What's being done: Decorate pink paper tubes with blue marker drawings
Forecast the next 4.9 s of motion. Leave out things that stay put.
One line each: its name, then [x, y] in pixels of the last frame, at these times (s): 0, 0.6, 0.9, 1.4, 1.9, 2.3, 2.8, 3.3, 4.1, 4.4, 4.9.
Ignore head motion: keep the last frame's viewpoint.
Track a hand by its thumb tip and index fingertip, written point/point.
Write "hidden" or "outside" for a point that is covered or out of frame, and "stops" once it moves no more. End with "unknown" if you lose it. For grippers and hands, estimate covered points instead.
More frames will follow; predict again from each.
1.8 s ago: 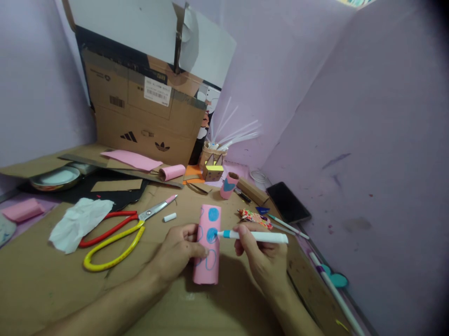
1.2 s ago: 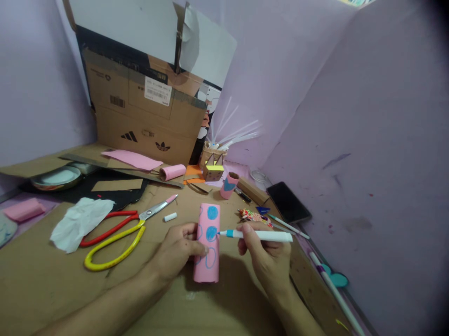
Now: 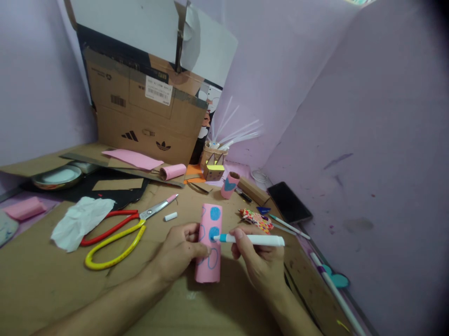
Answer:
right hand: [237, 232]/[231, 245] [239, 230]/[234, 242] [241, 226]/[237, 241] [243, 225]/[238, 238] [240, 228]/[236, 244] [238, 229]/[235, 243] [239, 230]/[234, 245] [240, 230]/[235, 246] [244, 227]/[238, 241] [242, 227]/[236, 238] [242, 229]/[236, 242]

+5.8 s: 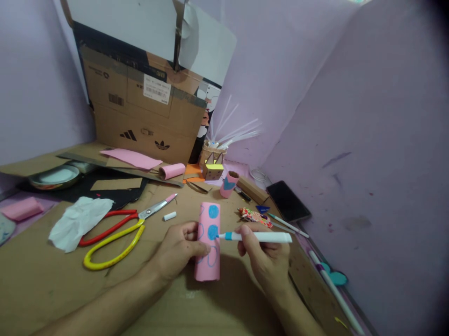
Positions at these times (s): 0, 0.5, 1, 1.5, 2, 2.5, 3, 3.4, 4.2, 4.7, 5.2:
pink paper tube with blue circles: [208, 241] [215, 250] [229, 238] [219, 231] [210, 221] stops
white marker with blue tip: [255, 237] [247, 224] [262, 222] [257, 219] [257, 232] [252, 234] [250, 234] [251, 234] [249, 234] [246, 236] [244, 239]
left hand: [212, 250]/[212, 236] [215, 261]/[221, 242] [229, 275]/[228, 256] [227, 260]/[218, 256] [220, 249]/[214, 241] [220, 248]/[215, 241] [218, 248]/[214, 239] [219, 248]/[214, 239] [219, 249]/[215, 240] [218, 249]/[214, 240] [223, 249]/[214, 240]
right hand: [243, 227]/[237, 239] [234, 223]/[236, 214] [245, 216]/[243, 208] [249, 211]/[246, 206] [250, 224]/[242, 230] [240, 230]/[235, 237] [238, 229]/[233, 234] [239, 229]/[234, 237] [236, 230]/[231, 237] [235, 231]/[231, 239] [234, 233]/[230, 245]

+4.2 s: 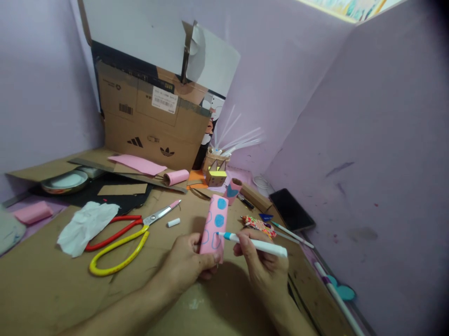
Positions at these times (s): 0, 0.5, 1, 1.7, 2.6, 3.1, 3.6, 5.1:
right hand: [240, 238]/[236, 246] [239, 240]/[235, 248] [238, 242]/[234, 253] [242, 237]/[237, 248] [245, 232]/[240, 251] [242, 237]/[238, 256] [238, 238]/[233, 250] [241, 237]/[237, 248]

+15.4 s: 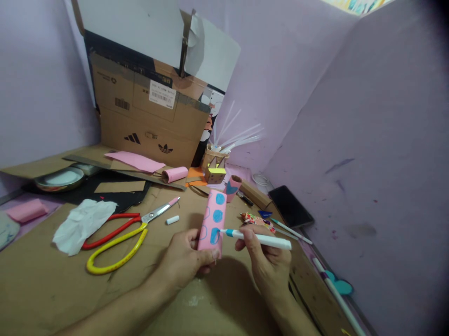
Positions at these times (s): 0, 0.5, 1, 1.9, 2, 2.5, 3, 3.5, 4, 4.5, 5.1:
right hand: [246, 230]/[240, 241] [243, 233]/[239, 247] [247, 230]/[242, 241] [246, 231]/[240, 242] [244, 232]/[239, 243] [245, 231]/[240, 244] [254, 230]/[247, 234] [245, 233]/[240, 236] [241, 237]/[236, 245] [242, 234]/[238, 241] [241, 237]/[236, 247]

